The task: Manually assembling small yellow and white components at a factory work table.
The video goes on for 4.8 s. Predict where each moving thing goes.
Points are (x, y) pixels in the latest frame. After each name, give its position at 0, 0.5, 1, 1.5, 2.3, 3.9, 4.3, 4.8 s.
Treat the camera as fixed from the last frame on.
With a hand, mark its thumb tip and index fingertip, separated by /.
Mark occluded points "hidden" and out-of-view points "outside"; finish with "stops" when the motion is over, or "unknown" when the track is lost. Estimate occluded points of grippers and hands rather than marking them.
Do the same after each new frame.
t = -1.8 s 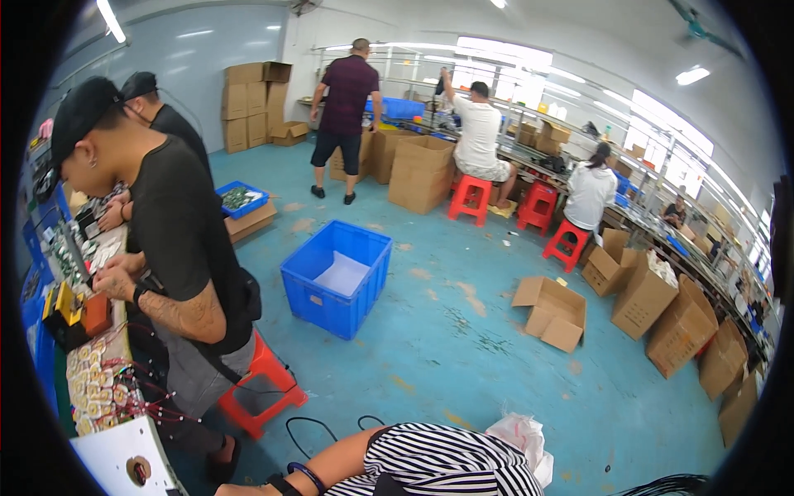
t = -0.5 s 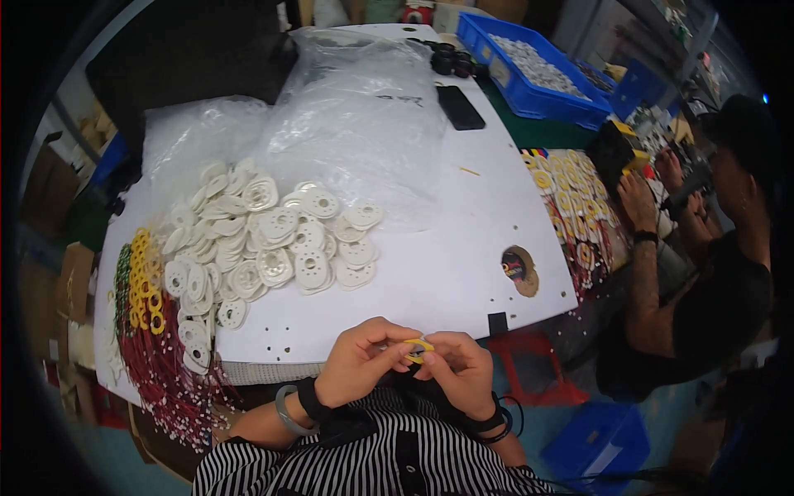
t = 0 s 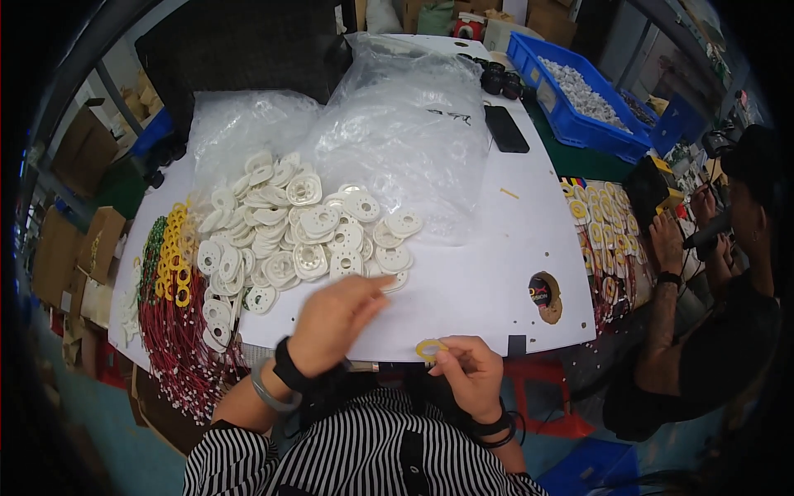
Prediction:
yellow ring board with red wire: (429, 350) (427, 351) (425, 355) (429, 351) (429, 359) (537, 311) (614, 243) (599, 230)
white plastic plate: (346, 264) (347, 271) (355, 296) (430, 342) (426, 352) (550, 315) (606, 243) (599, 233)
left hand: (382, 306)/(393, 280) (350, 283)/(339, 255) (333, 305)/(330, 286) (408, 347)/(420, 334) (408, 361)/(421, 341) (548, 313)/(537, 304) (609, 238)/(600, 234) (602, 229)/(598, 216)
right hand: (441, 353)/(440, 341) (436, 357)/(436, 343) (438, 360)/(439, 342) (441, 360)/(444, 340) (442, 365)/(443, 349) (518, 377)/(523, 359) (602, 357)/(602, 348) (584, 374)/(584, 368)

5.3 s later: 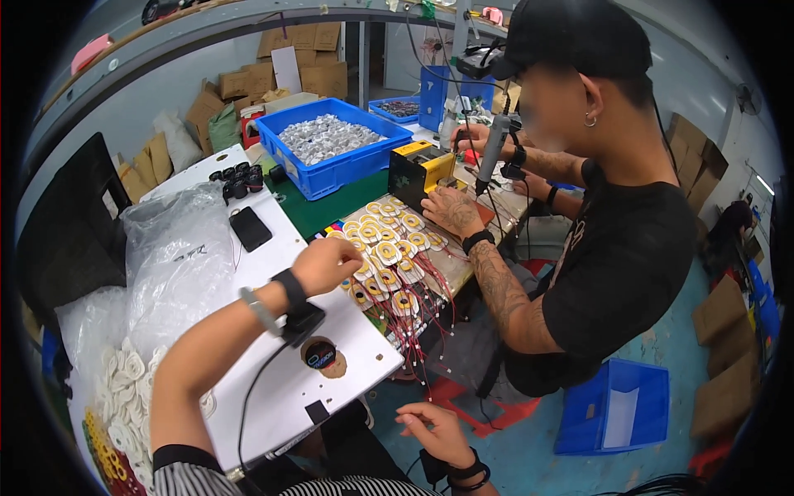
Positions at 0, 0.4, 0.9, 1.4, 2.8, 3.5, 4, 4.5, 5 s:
strip of yellow ring boards with wires: hidden hidden hidden hidden (96, 443) hidden outside outside (180, 457)
left hand: (357, 264)/(357, 261) (219, 455)/(221, 448) (146, 471)/(146, 464) (78, 423)/(81, 420) (110, 449)/(99, 444) unknown
right hand: (406, 415)/(402, 408) outside unknown

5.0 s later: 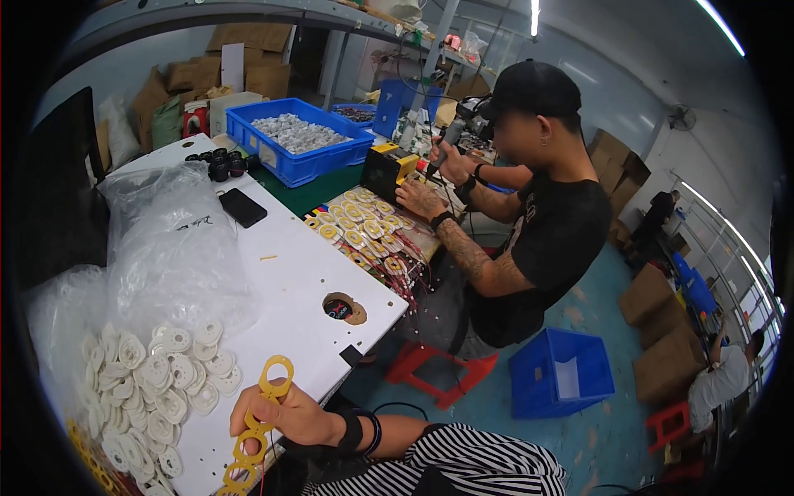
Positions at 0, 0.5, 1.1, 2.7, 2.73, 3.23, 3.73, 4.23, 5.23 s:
strip of yellow ring boards with wires: (257, 424) (350, 379) (415, 366) (321, 414) (322, 414) (339, 393) (334, 380) (317, 408) (315, 411)
small clear plastic lens: hidden hidden hidden hidden hidden hidden (312, 397) (291, 419) (309, 413)
left hand: outside outside (250, 439)/(243, 430) (226, 325)/(226, 316) (223, 326)/(224, 316) (249, 378)/(249, 360) (314, 418)/(316, 393) (284, 422)/(287, 412) (295, 416)/(299, 401)
right hand: (255, 399)/(238, 431) (401, 318)/(351, 361) (412, 361)/(409, 361) (329, 418)/(315, 414) (328, 418)/(315, 414) (328, 407)/(318, 396) (319, 398)/(303, 387) (307, 422)/(295, 398) (317, 415)/(313, 402)

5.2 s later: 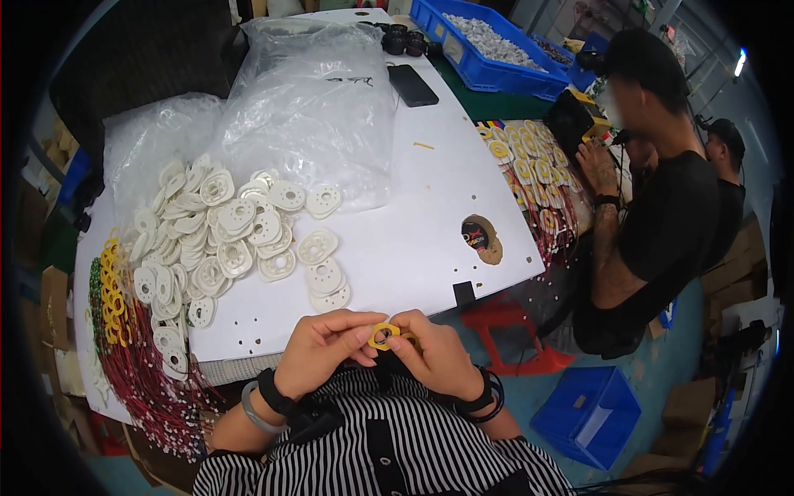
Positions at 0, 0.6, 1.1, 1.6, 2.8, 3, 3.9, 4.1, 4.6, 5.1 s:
strip of yellow ring boards with wires: (391, 336) (384, 336) (407, 330) (408, 335) (403, 341) (402, 343) (402, 342) (399, 340) (378, 374) (387, 334)
white plastic plate: (324, 275) (324, 275) (324, 275) (324, 275) (324, 275) (324, 275) (331, 281) (311, 253) (336, 281) (365, 310)
small clear plastic lens: (382, 335) (378, 334) (400, 329) (402, 334) (398, 341) (396, 342) (396, 343) (393, 341) (388, 338) (382, 335)
left hand: (366, 332)/(380, 316) (368, 330)/(379, 314) (390, 330)/(402, 309) (384, 330)/(400, 319) (385, 340)/(394, 325) (384, 341)/(394, 323) (330, 293)/(327, 268) (312, 280)/(308, 259) (370, 350)/(395, 319) (349, 315)/(357, 298)
right hand: (390, 340)/(394, 324) (395, 339)/(387, 320) (415, 334)/(409, 315) (419, 338)/(412, 320) (412, 346)/(405, 325) (410, 348)/(403, 327) (409, 341)/(403, 330) (408, 339)/(401, 329) (392, 369)/(385, 356) (395, 338)/(390, 322)

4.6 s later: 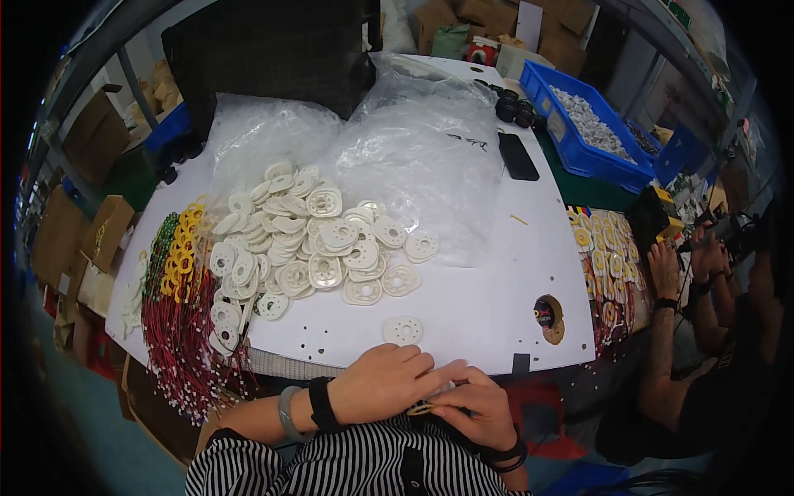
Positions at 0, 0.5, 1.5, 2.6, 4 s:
strip of yellow ring boards with wires: (423, 408) (443, 376) (449, 372) (603, 422) (514, 379)
white plastic plate: (414, 317) (432, 349) (443, 361) (622, 269) hidden
left hand: (424, 386)/(456, 364) (416, 350)/(427, 337) (436, 369)/(443, 350) (626, 266)/(622, 258) (406, 328)/(413, 308)
right hand: (436, 407)/(435, 394) (449, 381)/(450, 366) (455, 372)/(473, 357) (617, 421)/(602, 421) (514, 387)/(509, 374)

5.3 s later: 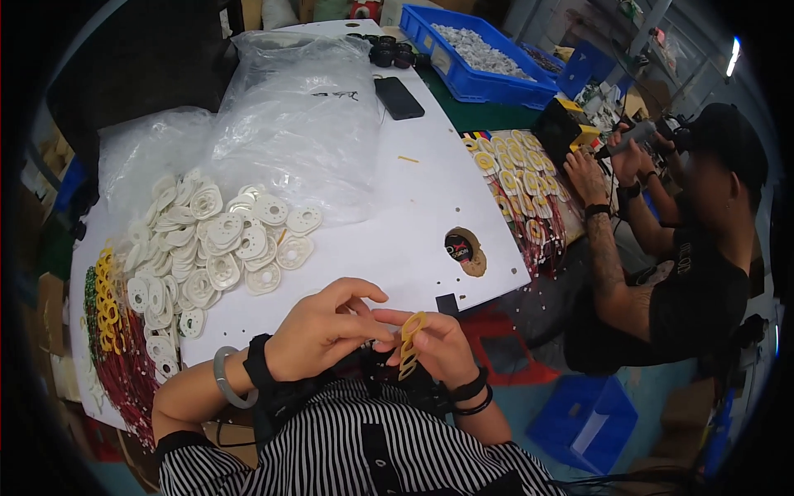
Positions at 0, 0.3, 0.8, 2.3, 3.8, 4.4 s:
strip of yellow ring boards with wires: (409, 343) (404, 347) (397, 333) (386, 343) (391, 353) (393, 353)
white plastic plate: (311, 304) (311, 304) hidden (313, 306) (384, 350) (390, 350)
small clear plastic lens: hidden (383, 337) (378, 318) (383, 344) hidden hidden
left hand: (365, 338)/(390, 335) (369, 341)/(385, 312) (362, 319)/(370, 312) (313, 327)/(312, 287) (375, 371)/(389, 324) (387, 374)/(394, 324)
right hand: (416, 334)/(394, 326) (405, 347)/(389, 343) (402, 344)/(394, 326) (396, 346)/(388, 333) (399, 357)/(395, 341) (402, 356)/(410, 344)

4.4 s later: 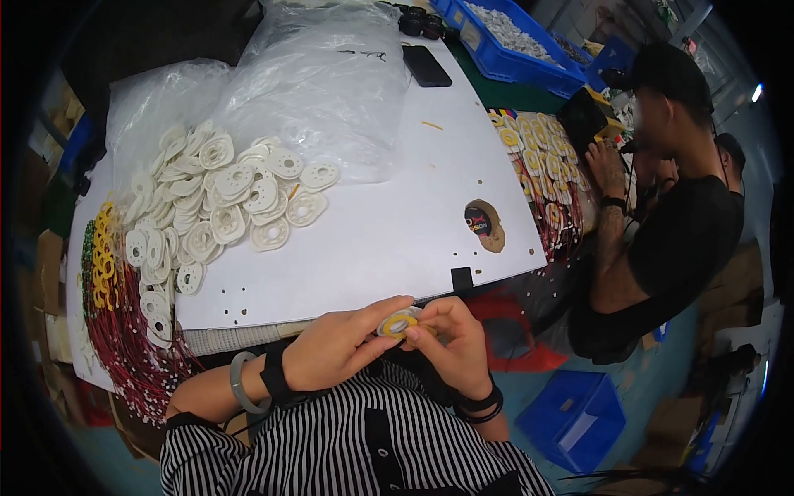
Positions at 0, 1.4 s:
strip of yellow ring boards with wires: (401, 325) (430, 321)
white plastic plate: (398, 321) (409, 295)
left hand: (393, 347)/(405, 294) (414, 305)/(413, 289)

